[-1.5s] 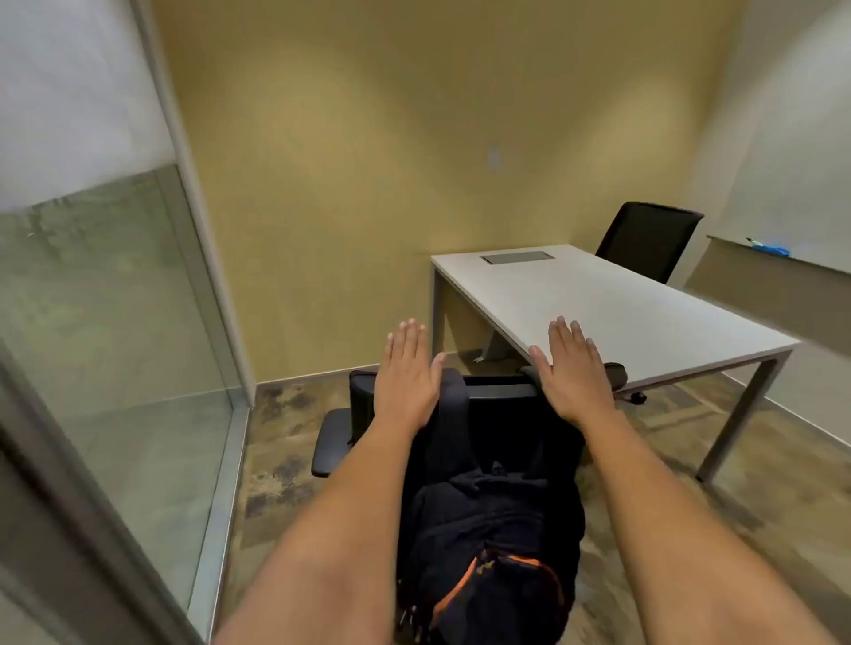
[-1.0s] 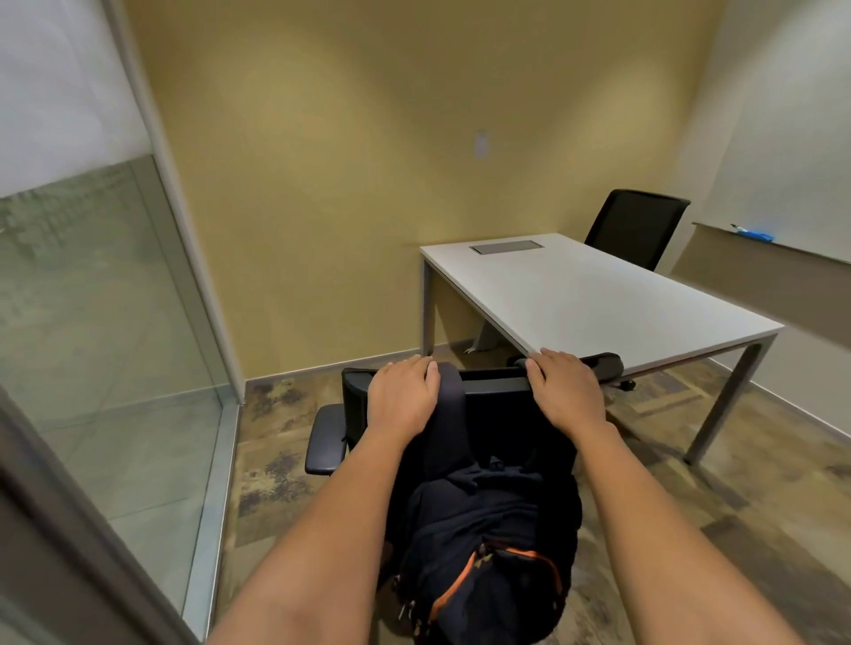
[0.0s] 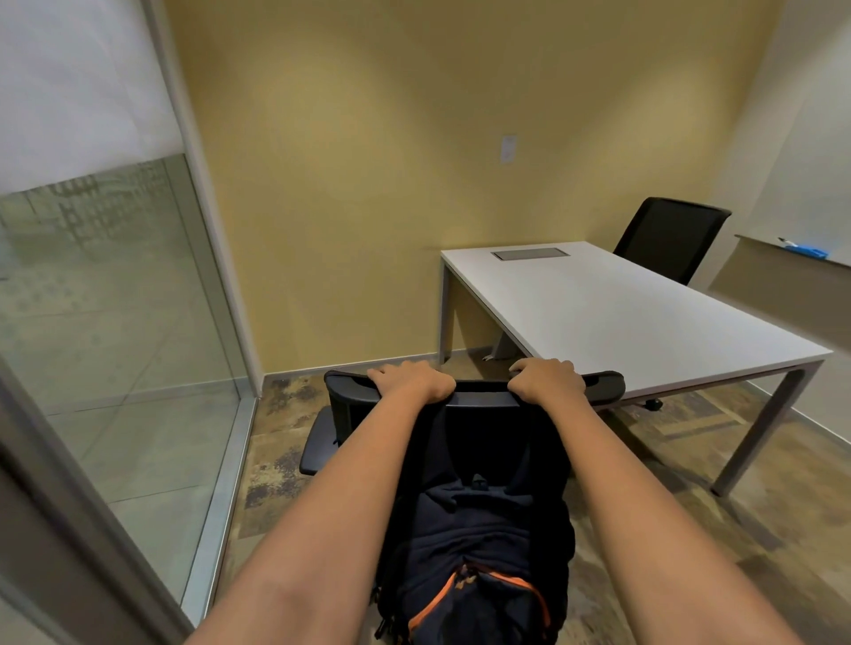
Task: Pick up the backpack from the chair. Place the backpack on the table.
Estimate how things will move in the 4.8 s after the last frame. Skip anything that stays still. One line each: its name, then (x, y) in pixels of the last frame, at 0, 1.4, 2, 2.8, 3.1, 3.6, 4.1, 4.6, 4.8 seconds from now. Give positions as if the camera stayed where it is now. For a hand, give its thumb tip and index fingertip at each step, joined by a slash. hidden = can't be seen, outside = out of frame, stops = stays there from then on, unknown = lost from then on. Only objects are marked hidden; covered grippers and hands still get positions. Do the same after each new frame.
black backpack with orange zipper: (475, 559) (471, 554) (429, 574) (406, 635) outside (209, 625) (151, 563) (163, 401) (155, 351)
left hand: (436, 383)/(424, 376) (422, 367)/(352, 372) (369, 361)/(344, 384) (363, 379)/(347, 398) (343, 359)/(337, 380) (187, 455)/(191, 480) (159, 410)/(150, 424) (118, 263)/(122, 294) (93, 223)/(95, 244)
right hand: (517, 380)/(514, 366) (638, 416)/(616, 399) (593, 421)/(588, 408) (419, 461)/(411, 436) (323, 473)/(329, 459) (178, 367)/(214, 393) (130, 245)/(166, 284) (245, 230)/(258, 240) (241, 241)/(223, 251)

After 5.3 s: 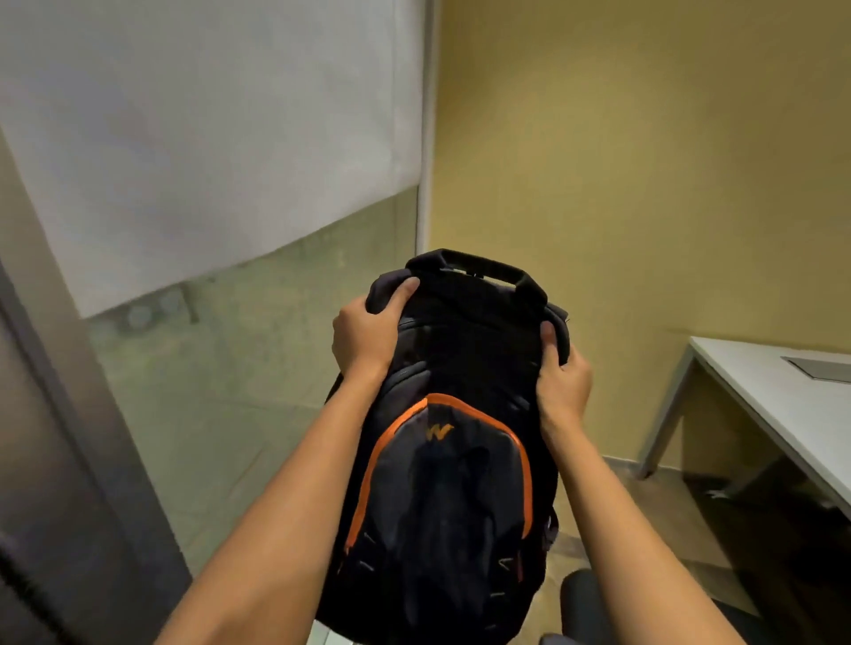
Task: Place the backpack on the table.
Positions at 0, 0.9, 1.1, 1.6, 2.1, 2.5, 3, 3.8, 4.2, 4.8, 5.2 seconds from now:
black backpack with orange zipper: (445, 455) (510, 313) (527, 297) (569, 272) (623, 259) (687, 251) (745, 247) (786, 256) (787, 270) (792, 263) (792, 275)
left hand: (412, 273)/(401, 312) (499, 215)/(488, 235) (513, 211)/(504, 232) (567, 201)/(554, 220) (630, 193)/(615, 212) (689, 185)/(674, 203) (742, 178)/(727, 198) (778, 192)/(767, 212) (763, 221)/(752, 231) (760, 216)/(752, 227) (763, 228)/(750, 231)
right hand: (550, 321)/(532, 333) (581, 240)/(576, 268) (592, 230)/(586, 257) (635, 217)/(629, 240) (697, 208)/(691, 233) (763, 194)/(757, 217) (826, 181)/(826, 207) outside outside outside outside

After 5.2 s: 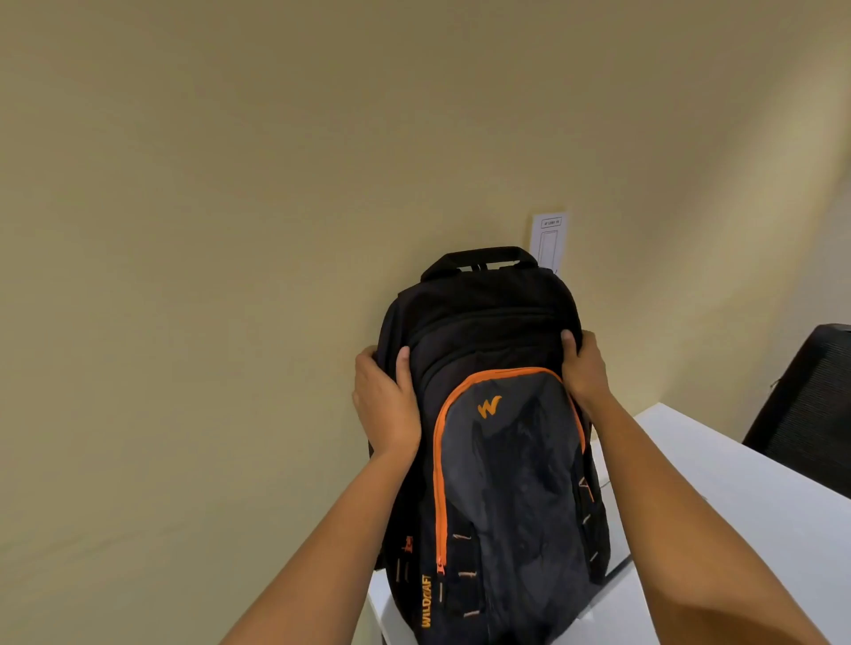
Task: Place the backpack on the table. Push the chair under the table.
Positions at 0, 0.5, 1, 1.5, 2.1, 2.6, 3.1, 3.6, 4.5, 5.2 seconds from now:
black backpack with orange zipper: (492, 450) (486, 458) (484, 462) (482, 464) (490, 445) stops
left hand: (400, 347)/(381, 350) (454, 394)/(431, 351) (434, 447)/(414, 393) (399, 525)/(392, 462) outside outside unknown
right hand: (568, 329)/(570, 335) (564, 382)/(574, 379) (536, 468)/(574, 433) (531, 535)/(567, 493) outside outside unknown

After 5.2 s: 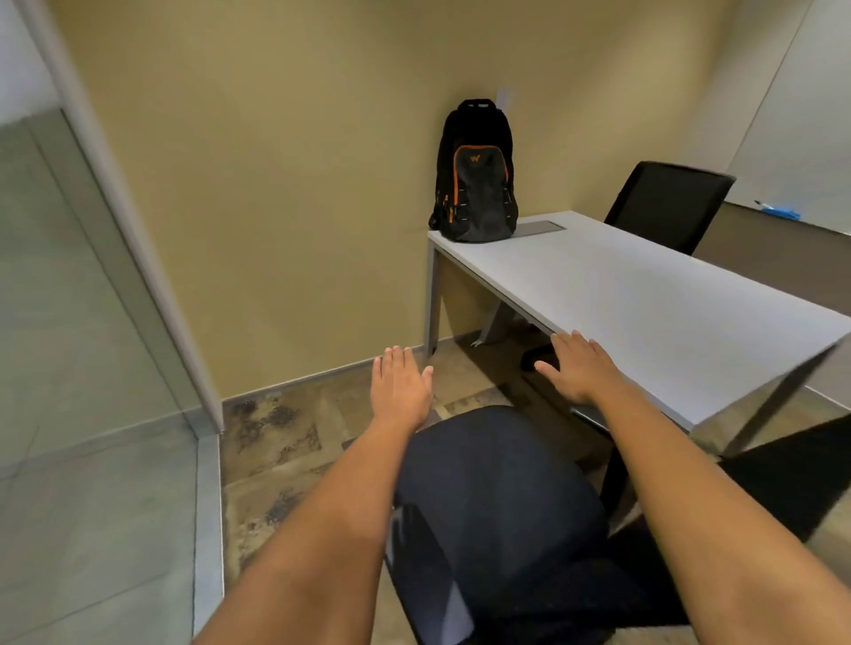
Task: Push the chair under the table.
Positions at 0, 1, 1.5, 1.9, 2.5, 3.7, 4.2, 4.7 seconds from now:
black office chair: (558, 545) (558, 545) outside outside outside (776, 578) (631, 506) (521, 404)
left hand: (426, 364)/(403, 344) (722, 449)/(647, 436) outside/(757, 515) outside/(786, 537) outside/(789, 514) (712, 451)/(679, 469) (573, 389)/(555, 397) (478, 314)/(470, 327)
right hand: (539, 359)/(555, 331) (821, 437)/(794, 399) outside outside outside (793, 419)/(779, 449) (667, 374)/(650, 397) (556, 309)/(543, 324)

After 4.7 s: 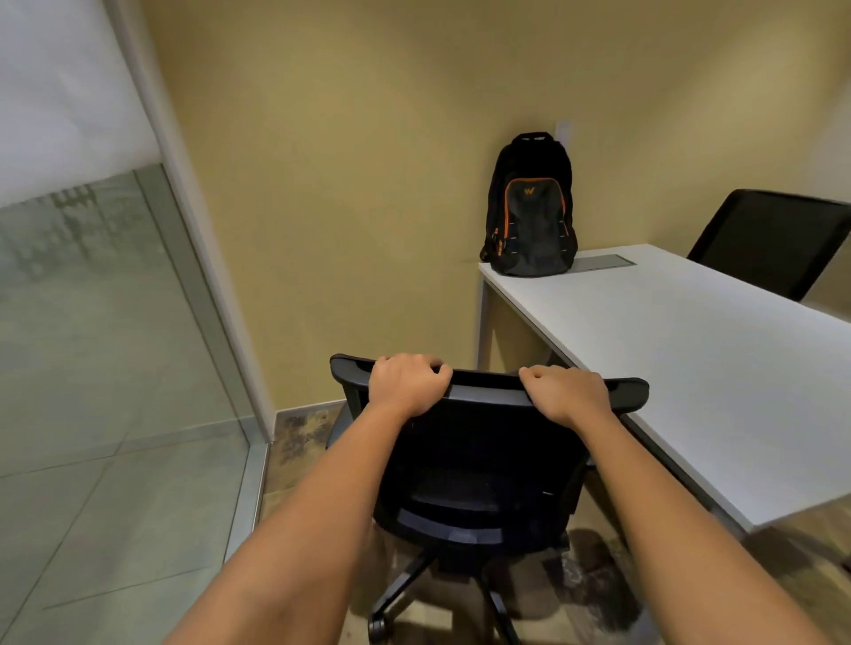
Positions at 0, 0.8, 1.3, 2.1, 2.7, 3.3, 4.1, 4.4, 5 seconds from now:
black office chair: (481, 463) (420, 367) (401, 343) (407, 306) (414, 278) (440, 268) (446, 254) (458, 251) (456, 253)
left hand: (441, 359)/(440, 372) (392, 279)/(391, 295) (392, 261)/(394, 276) (407, 238)/(413, 251) (423, 223)/(431, 236) (451, 219)/(459, 228) (463, 211)/(469, 222) (473, 209)/(476, 220) (472, 211)/(476, 223)
right hand: (530, 362)/(525, 376) (451, 295)/(465, 318) (450, 281)/(462, 303) (458, 262)/(458, 281) (461, 241)/(458, 259) (484, 238)/(484, 255) (489, 224)/(487, 240) (503, 223)/(502, 239) (500, 226)/(500, 244)

